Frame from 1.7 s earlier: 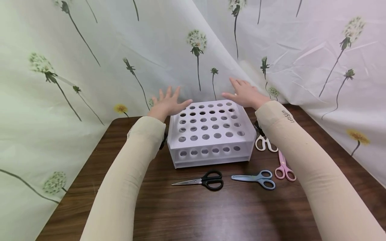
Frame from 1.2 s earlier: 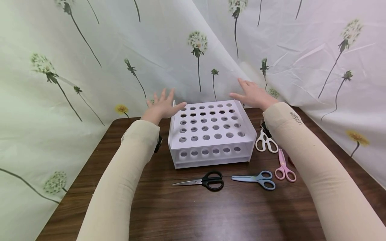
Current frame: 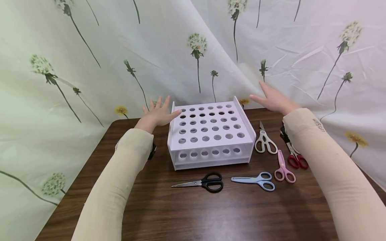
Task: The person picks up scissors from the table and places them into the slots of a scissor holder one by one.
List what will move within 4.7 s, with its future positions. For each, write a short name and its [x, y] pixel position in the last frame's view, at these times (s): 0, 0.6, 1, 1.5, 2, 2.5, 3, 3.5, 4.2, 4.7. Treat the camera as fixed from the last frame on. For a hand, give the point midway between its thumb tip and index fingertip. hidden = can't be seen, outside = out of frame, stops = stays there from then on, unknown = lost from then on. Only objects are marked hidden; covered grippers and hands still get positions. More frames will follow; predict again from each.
right hand: [247, 87] [255, 90] [258, 93] [263, 102] [264, 110] [263, 121] [261, 130] [260, 136] [259, 142] [261, 141]

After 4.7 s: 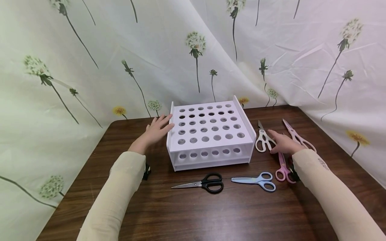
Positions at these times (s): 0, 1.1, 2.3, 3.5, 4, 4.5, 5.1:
white kitchen scissors: [263, 137] [266, 133] [273, 95] [257, 85] [251, 88] [251, 89] [252, 93]
right hand: [261, 141] [269, 142] [282, 107] [272, 89] [267, 85] [264, 82] [264, 81]

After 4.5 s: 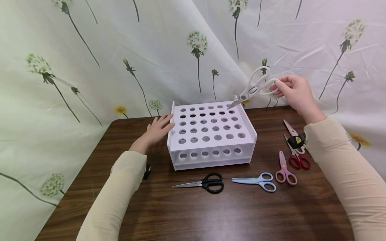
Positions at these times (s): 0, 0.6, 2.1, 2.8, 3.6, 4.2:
white kitchen scissors: [252, 90] [253, 93] [245, 98] [241, 101] [239, 104] [237, 105]
right hand: [266, 83] [265, 82] [249, 89] [245, 91] [242, 93] [240, 96]

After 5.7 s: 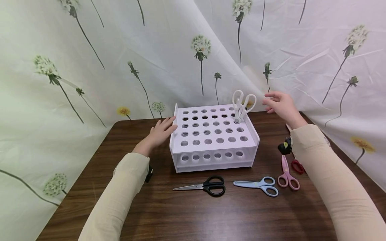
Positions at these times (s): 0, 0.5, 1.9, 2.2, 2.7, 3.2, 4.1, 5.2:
right hand: [256, 98] [264, 98] [290, 109] [293, 114] [297, 122] [300, 132] [301, 143] [303, 149]

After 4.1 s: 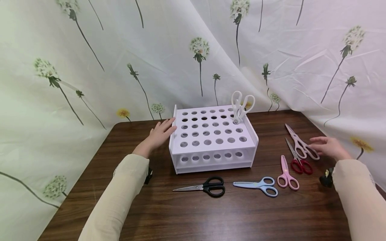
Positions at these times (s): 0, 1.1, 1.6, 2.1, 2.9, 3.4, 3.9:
large pale pink scissors: [300, 143] [300, 142] [301, 143] [303, 143] [306, 137] [305, 126] [305, 120]

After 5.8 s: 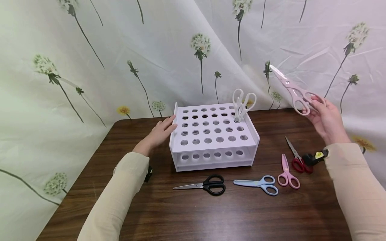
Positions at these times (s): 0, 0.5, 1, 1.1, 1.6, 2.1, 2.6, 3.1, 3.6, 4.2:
large pale pink scissors: [295, 93] [288, 92] [276, 97] [273, 100] [271, 103] [272, 105] [271, 108] [270, 108] [269, 108] [264, 108]
right hand: [302, 98] [298, 94] [291, 91] [289, 91] [286, 89] [284, 89] [281, 90] [278, 89] [276, 89] [273, 89]

